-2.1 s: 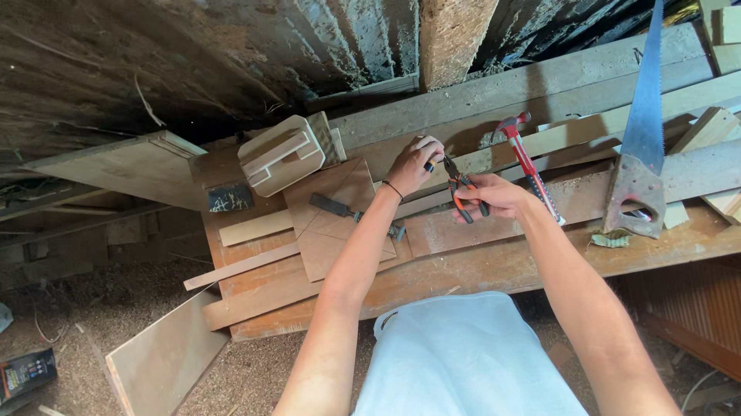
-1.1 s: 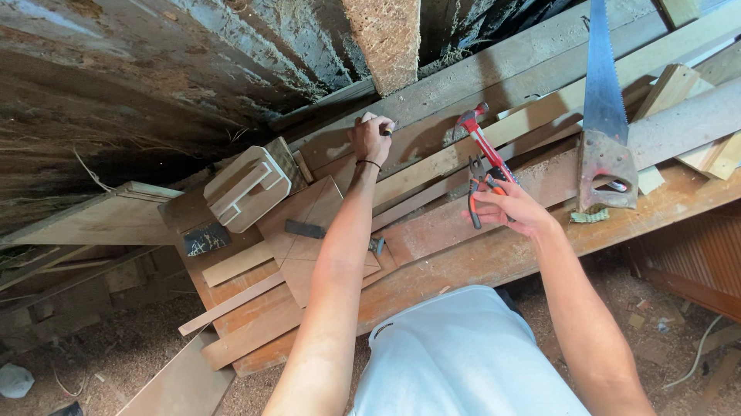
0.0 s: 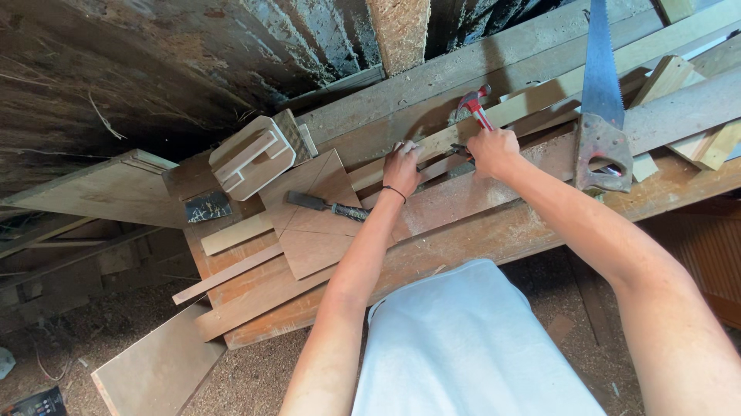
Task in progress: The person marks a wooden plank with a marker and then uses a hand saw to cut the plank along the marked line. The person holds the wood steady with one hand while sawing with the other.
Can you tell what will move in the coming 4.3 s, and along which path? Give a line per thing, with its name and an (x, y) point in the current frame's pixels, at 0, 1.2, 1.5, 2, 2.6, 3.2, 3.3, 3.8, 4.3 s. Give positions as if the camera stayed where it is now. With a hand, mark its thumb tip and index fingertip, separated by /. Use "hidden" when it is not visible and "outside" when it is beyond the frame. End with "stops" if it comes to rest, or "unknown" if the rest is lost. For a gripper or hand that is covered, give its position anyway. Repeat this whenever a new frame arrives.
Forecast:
orange-handled pliers: (465, 154) (462, 152) (460, 150) (457, 147) (470, 153) (462, 144) (464, 146) (473, 170) (466, 175)
right hand: (477, 180)/(480, 154) (471, 176)/(475, 148) (472, 170)/(473, 151) (474, 145)/(477, 133) (462, 163)/(478, 162) (476, 146)/(460, 140) (483, 155)/(477, 150) (460, 166)/(467, 174) (448, 158)/(466, 181)

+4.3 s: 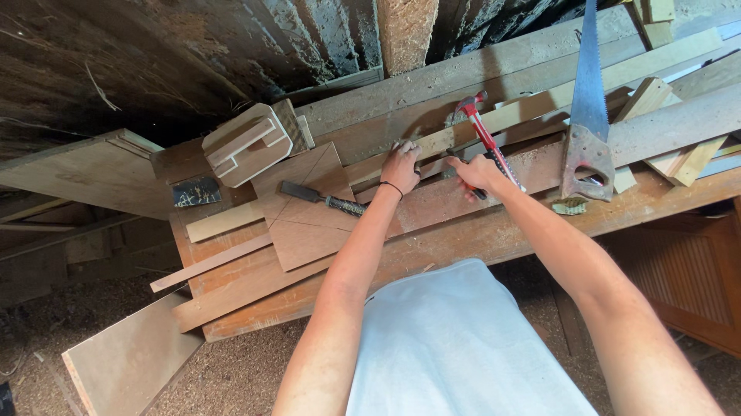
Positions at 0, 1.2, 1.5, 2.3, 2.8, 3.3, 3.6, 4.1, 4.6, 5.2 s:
orange-handled pliers: (465, 177) (461, 143) (460, 144) (452, 133) (475, 138) (473, 141) (462, 154) (453, 155) stops
right hand: (449, 159)/(465, 183) (475, 140)/(467, 127) (478, 140)/(467, 125) (460, 122)/(460, 120) (474, 148)/(488, 143) (480, 156)/(489, 147) (474, 163)/(478, 157) (462, 168)/(463, 167) (461, 171)/(467, 170) (464, 164)/(472, 166)

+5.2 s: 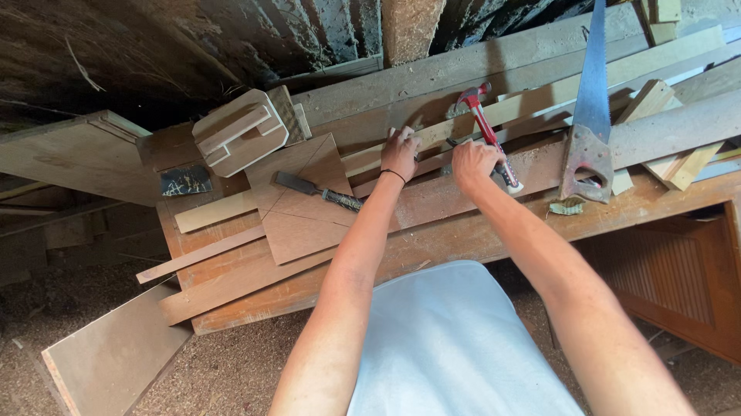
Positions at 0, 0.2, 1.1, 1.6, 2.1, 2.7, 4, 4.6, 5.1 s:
orange-handled pliers: (454, 144) (452, 143) (469, 157) (472, 159) (454, 146) hidden (464, 161) (473, 170) (469, 169)
long pale wooden strip: (492, 114) (492, 114) (492, 114) (492, 114) (492, 114) (492, 114) (510, 113) (536, 120) (533, 127)
left hand: (411, 156)/(418, 146) (411, 154)/(417, 145) (409, 156)/(417, 149) (408, 156)/(417, 148) (409, 154)/(417, 146) (407, 153)/(417, 147) (421, 157)/(418, 127) (432, 162)/(424, 138) (434, 166)/(426, 141)
right hand: (468, 156)/(476, 157) (464, 151)/(470, 153) (449, 146)/(471, 161) (448, 148)/(466, 161) (457, 159)/(467, 157) (458, 158)/(462, 157) (449, 159)/(469, 173) (460, 170)/(467, 186) (460, 166)/(469, 189)

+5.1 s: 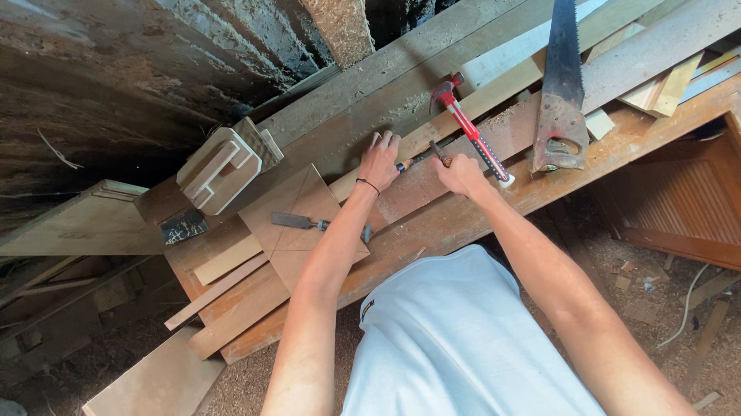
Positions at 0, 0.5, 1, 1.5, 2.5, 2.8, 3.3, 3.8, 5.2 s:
orange-handled pliers: (443, 159) (445, 162) (446, 169) (450, 155) (392, 104) (397, 106) (402, 110) (405, 100) (449, 164)
black and orange marker: (403, 165) (404, 169) (403, 172) (394, 158) (364, 118) (368, 114) (369, 105) (364, 105) (406, 164)
long pale wooden strip: (474, 107) (474, 108) (473, 111) (454, 123) stops
left hand: (410, 164)/(396, 142) (413, 163)/(399, 140) (414, 163)/(398, 140) (403, 145)/(390, 133) (367, 113)/(363, 103) (367, 114)/(366, 95) (373, 94)/(375, 92) (364, 97)/(365, 95) (412, 158)/(406, 141)
right hand: (433, 159)/(449, 178) (432, 158)/(444, 181) (441, 146)/(441, 171) (437, 139)/(445, 159) (390, 118)/(400, 96) (395, 112)/(401, 109) (394, 110)/(403, 115) (394, 97)/(398, 102) (449, 185)/(464, 154)

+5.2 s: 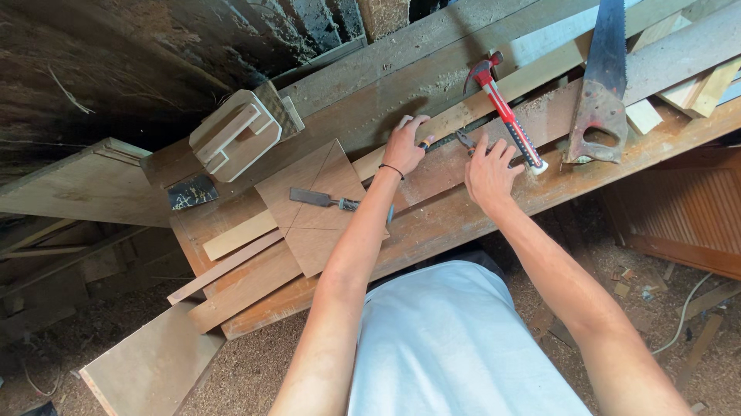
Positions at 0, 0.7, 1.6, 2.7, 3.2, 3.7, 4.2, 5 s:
orange-handled pliers: (470, 146) (478, 151) (464, 143) (462, 140) (472, 150) (484, 144) (510, 143) (426, 70)
black and orange marker: (425, 143) (424, 146) (425, 145) (427, 145) (427, 145) (429, 143) (431, 142) (397, 145)
left hand: (432, 137)/(427, 119) (432, 140)/(428, 118) (432, 140)/(429, 117) (435, 139)/(428, 115) (434, 140)/(428, 118) (435, 139)/(430, 117) (437, 138)/(432, 116) (400, 146)/(402, 142)
right hand: (469, 167)/(487, 135) (467, 167)/(491, 140) (458, 164)/(480, 139) (454, 148)/(475, 149) (460, 140)/(476, 162) (474, 151)/(478, 153) (483, 150)/(484, 143) (439, 80)/(437, 71)

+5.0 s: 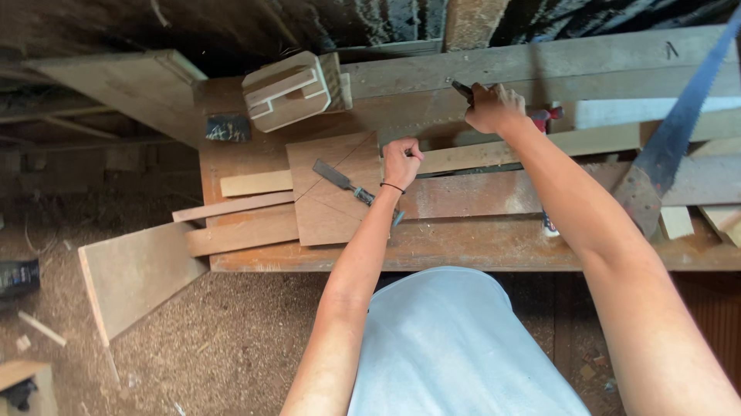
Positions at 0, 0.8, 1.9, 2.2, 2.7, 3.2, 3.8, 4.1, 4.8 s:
orange-handled pliers: (467, 94) (461, 96) (459, 107) (452, 116) (424, 134) (363, 194) (402, 191) (442, 166) (422, 106)
black and orange marker: (411, 155) (414, 135) (425, 143) (396, 159) (317, 215) (298, 207) (280, 199) (261, 206) (228, 233)
square plywood piece with pencil lines: (337, 188) (337, 188) (337, 188) (337, 188) (333, 196) (338, 194) (324, 188) (307, 188) (270, 211)
chisel with dark handle: (355, 191) (355, 191) (355, 191) (355, 191) (355, 191) (334, 197) (370, 182) (411, 158) (392, 107)
left hand: (414, 157)/(416, 154) (421, 137)/(420, 137) (426, 143)/(434, 135) (396, 156)/(401, 146) (317, 212)/(314, 201) (296, 199)/(292, 200) (275, 188)/(282, 195) (259, 194)/(264, 197) (224, 226)/(230, 224)
right hand: (475, 108)/(478, 98) (469, 114)/(475, 97) (462, 126)/(471, 101) (456, 132)/(464, 115) (424, 149)/(433, 125) (366, 214)/(377, 197) (398, 210)/(412, 196) (431, 185)/(449, 173) (419, 130)/(431, 105)

